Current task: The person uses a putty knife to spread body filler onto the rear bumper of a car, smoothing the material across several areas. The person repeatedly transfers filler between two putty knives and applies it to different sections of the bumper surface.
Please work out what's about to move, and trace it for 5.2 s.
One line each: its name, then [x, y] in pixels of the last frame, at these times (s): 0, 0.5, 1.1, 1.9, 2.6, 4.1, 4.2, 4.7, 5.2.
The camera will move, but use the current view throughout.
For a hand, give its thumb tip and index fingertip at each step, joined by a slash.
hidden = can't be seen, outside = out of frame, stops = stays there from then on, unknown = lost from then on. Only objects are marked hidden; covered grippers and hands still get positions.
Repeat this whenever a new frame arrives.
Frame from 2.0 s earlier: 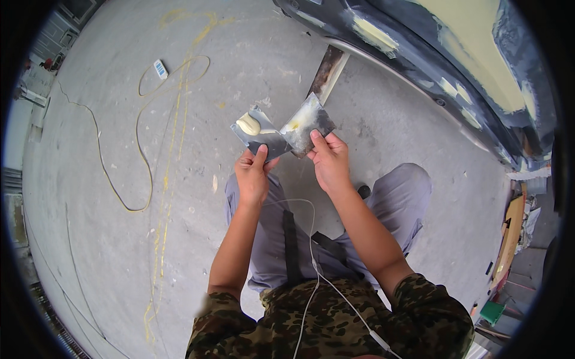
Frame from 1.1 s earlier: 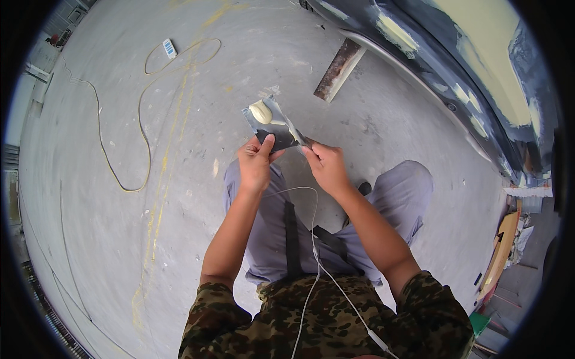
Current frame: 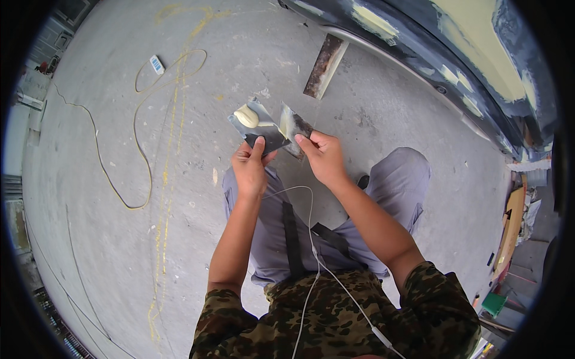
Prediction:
metal putty knife with filler blob: [258, 127] [269, 126] [282, 122] [272, 138] [250, 125] [256, 126] [253, 123] stops
stained metal putty knife: [295, 129] [323, 124] [305, 131] [318, 126] [321, 146] [294, 140] [295, 151] [305, 143] [285, 136]
left hand: [260, 137]/[265, 136] [268, 135]/[275, 134] [278, 134]/[283, 132] [269, 149]/[277, 147] [251, 137]/[258, 134] [255, 136]/[260, 132] [253, 135]/[258, 131] stops
right hand: [297, 138]/[307, 152] [329, 117]/[320, 114] [304, 121]/[293, 114] [315, 119]/[313, 117] [325, 141]/[325, 135] [307, 148]/[301, 143] [305, 159]/[299, 152] [319, 148]/[313, 142] [307, 141]/[298, 132]

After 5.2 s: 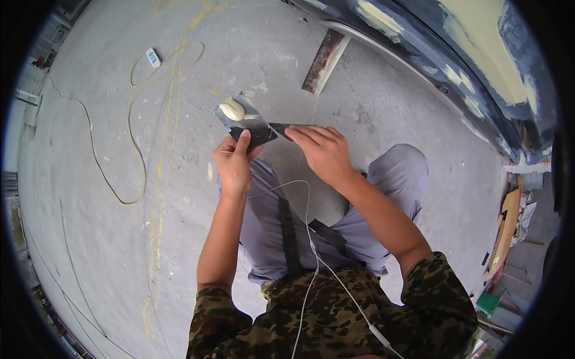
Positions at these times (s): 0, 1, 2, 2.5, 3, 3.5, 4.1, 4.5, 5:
metal putty knife with filler blob: [244, 121] [280, 111] [361, 135] [396, 134] [414, 139] [455, 166] [462, 183] [462, 182] [456, 182]
stained metal putty knife: [282, 131] [358, 143] [436, 168] [462, 191] [521, 100] hidden [531, 62] hidden [534, 105]
left hand: [244, 131]/[251, 130] [271, 116]/[280, 119] [350, 138]/[351, 145] [382, 128]/[388, 132] [406, 137]/[407, 136] [452, 173]/[450, 167] [459, 194]/[457, 186] [458, 191]/[457, 183] [452, 191]/[451, 183]
right hand: [305, 137]/[295, 128] [371, 135]/[366, 140] [449, 169]/[444, 165] [471, 193]/[468, 189] [527, 100]/[523, 94] unknown

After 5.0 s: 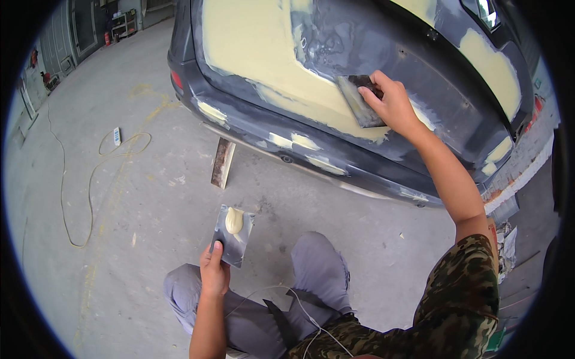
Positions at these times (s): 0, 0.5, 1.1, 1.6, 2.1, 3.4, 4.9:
metal putty knife with filler blob: [232, 235] [225, 235] [223, 233] [232, 230] [250, 240] [237, 234] [238, 237]
stained metal putty knife: [361, 100] [339, 99] [352, 106] [347, 97] [336, 81] [352, 98] [314, 79]
left hand: [215, 241]/[227, 237] [209, 241]/[221, 239] [207, 241]/[219, 235] [215, 236]/[227, 233] [236, 245]/[247, 242] [222, 240]/[233, 236] [223, 241]/[233, 235]
right hand: [358, 90]/[370, 87] [339, 89]/[351, 89] [355, 100]/[362, 95] [350, 89]/[356, 85] [342, 75]/[349, 70] [352, 87]/[358, 84] [325, 81]/[332, 75]

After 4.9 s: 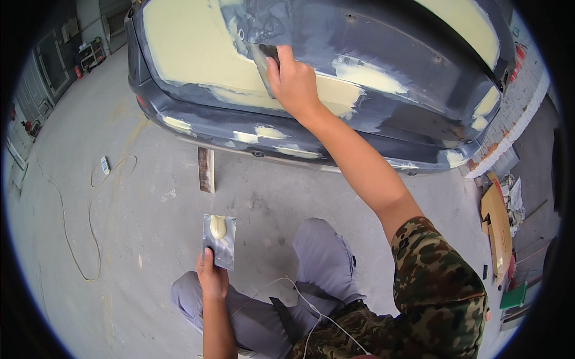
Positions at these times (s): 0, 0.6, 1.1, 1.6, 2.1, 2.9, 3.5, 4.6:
metal putty knife with filler blob: [219, 241] [221, 231] [212, 238] [206, 238] [214, 245] [197, 242] [196, 241] [204, 231]
stained metal putty knife: [266, 66] [361, 87] [336, 90] [256, 60] [218, 58] [225, 65] [289, 95] [369, 115]
left hand: [205, 247]/[214, 239] [206, 239]/[216, 229] [198, 246]/[209, 239] [192, 246]/[202, 239] [199, 254]/[210, 246] [184, 250]/[194, 242] [184, 249]/[194, 242] [193, 240]/[201, 233]
right hand: [279, 66]/[285, 58] [362, 82]/[369, 78] [334, 81]/[341, 76] [259, 54]/[266, 45] [220, 49]/[229, 39] [217, 57]/[221, 46] [287, 89]/[291, 80] [373, 114]/[380, 109]

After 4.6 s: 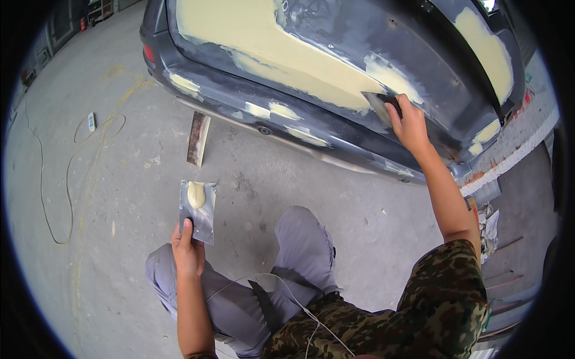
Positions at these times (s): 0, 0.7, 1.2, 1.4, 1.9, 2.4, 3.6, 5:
metal putty knife with filler blob: [198, 211] [208, 219] [206, 217] [209, 217] [217, 186] [240, 161] [313, 193] [303, 190]
stained metal putty knife: [382, 108] [385, 107] [341, 159] [297, 195] [288, 180] [281, 174] [325, 230] [322, 237]
left hand: [185, 221]/[194, 213] [197, 229]/[205, 219] [195, 235]/[203, 223] [198, 237]/[205, 223] [216, 203]/[217, 194] [239, 174]/[242, 171] [308, 205]/[310, 208] [294, 198]/[298, 196]
right hand: [387, 107]/[394, 103] [385, 104]/[392, 101] [347, 152]/[344, 155] [300, 189]/[305, 195] [296, 175]/[295, 184] [290, 182]/[285, 189] [326, 234]/[329, 233] [331, 227]/[324, 232]

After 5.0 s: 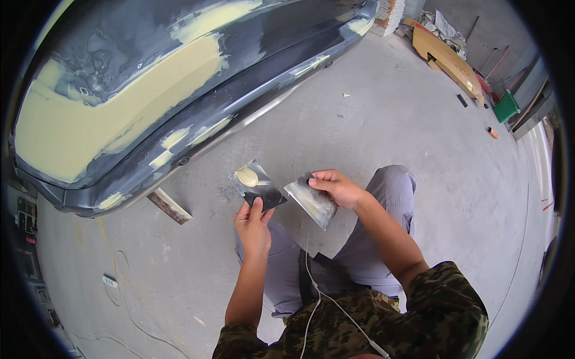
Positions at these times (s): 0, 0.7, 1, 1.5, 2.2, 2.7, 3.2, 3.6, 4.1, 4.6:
metal putty knife with filler blob: [257, 186] [259, 181] [264, 187] [274, 181] [270, 184] [272, 172] [269, 168] [336, 94] [374, 58] [369, 52]
stained metal putty knife: [312, 199] [364, 179] [365, 188] [308, 203] [295, 186] [294, 195] [373, 131] [410, 45] outside outside
left hand: [256, 201]/[258, 194] [247, 198]/[259, 193] [241, 195]/[254, 185] [251, 189]/[267, 180] [254, 193]/[269, 185] [254, 185]/[264, 173] [243, 174]/[259, 163] [318, 94]/[325, 90] [369, 54]/[363, 54] [362, 48]/[359, 50]
right hand: [310, 184]/[310, 193] [369, 172]/[365, 176] [368, 179]/[362, 178] [312, 185]/[306, 189] [300, 187]/[292, 179] [307, 192]/[300, 186] [385, 123]/[376, 121] [415, 43]/[408, 40] outside outside

